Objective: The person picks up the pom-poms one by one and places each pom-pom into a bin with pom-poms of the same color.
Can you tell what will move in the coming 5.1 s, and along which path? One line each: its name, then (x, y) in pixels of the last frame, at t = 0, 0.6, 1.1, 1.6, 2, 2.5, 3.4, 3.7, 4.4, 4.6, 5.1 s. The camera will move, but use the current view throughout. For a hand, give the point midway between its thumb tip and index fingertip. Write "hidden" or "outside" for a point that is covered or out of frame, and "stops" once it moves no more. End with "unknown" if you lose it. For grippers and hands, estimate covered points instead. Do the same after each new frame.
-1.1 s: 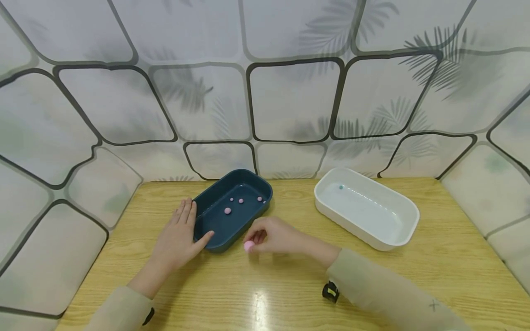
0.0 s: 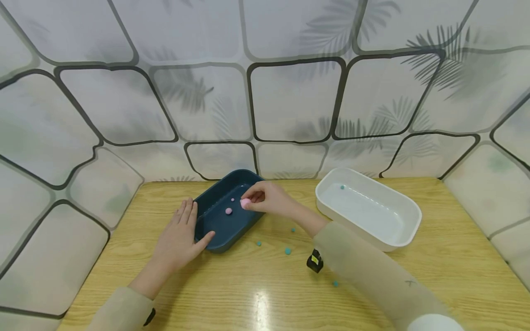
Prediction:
large pink pom-pom: (246, 203) (247, 191) (249, 191) (253, 200) stops
right hand: (243, 203) (244, 190) (247, 190) (248, 190) (249, 187) (255, 190) (280, 186) (300, 183) (359, 188) (376, 191) (400, 205)

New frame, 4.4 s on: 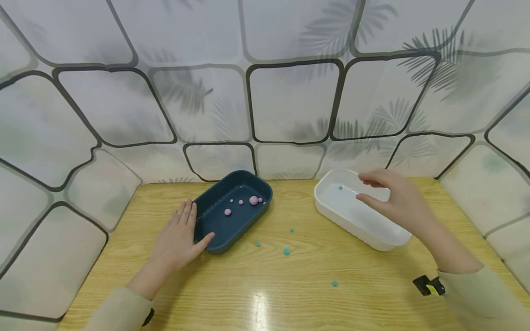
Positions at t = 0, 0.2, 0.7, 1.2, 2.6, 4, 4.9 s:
right hand: (357, 188) (374, 191) (398, 205) (398, 215) unknown

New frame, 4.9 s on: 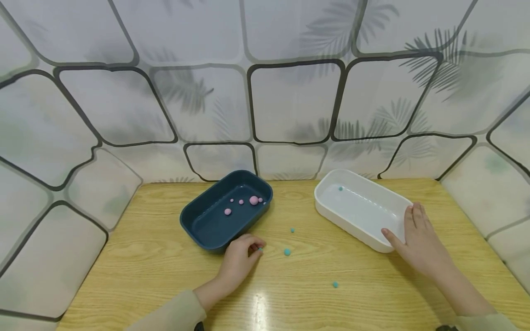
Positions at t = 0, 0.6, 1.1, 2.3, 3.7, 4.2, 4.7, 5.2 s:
small teal pom-pom: (261, 247) (270, 243) (279, 239) (323, 201) hidden (340, 197) stops
left hand: (264, 249) (267, 243) (280, 235) (323, 198) (340, 188) (336, 182) (337, 185) (323, 191)

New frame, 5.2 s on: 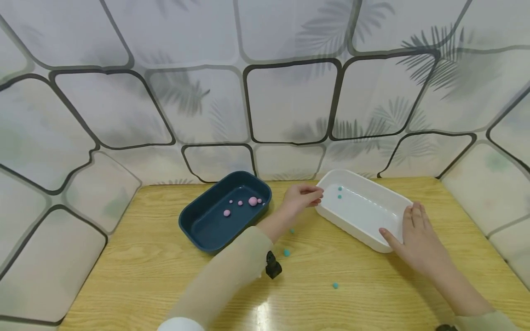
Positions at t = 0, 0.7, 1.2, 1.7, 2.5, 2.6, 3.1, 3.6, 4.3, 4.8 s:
left hand: (322, 191) (297, 214) (293, 227) (293, 231) (294, 226) (294, 224) (302, 214) (323, 200) (333, 187) (332, 187)

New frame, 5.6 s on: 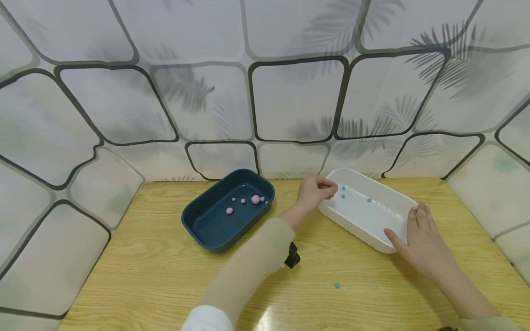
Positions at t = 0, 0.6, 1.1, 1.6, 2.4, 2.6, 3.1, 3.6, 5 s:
medium teal pom-pom: (289, 252) (289, 252) (289, 252) (289, 252) (289, 252) (289, 252) (289, 252) (289, 253) (307, 234)
left hand: (336, 188) (326, 202) (314, 213) (303, 222) (295, 241) (293, 246) (292, 252) (292, 252) (308, 234)

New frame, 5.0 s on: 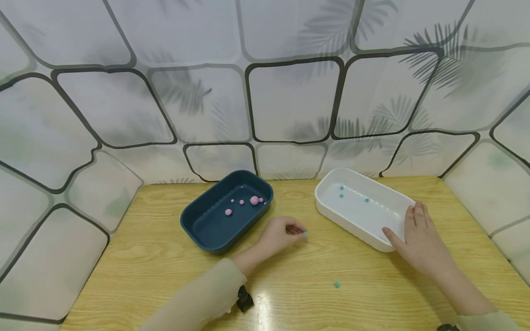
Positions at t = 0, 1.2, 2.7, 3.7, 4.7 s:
medium teal pom-pom: (306, 234) (335, 195) stops
left hand: (306, 234) (335, 197) (335, 186) (335, 197) (329, 231)

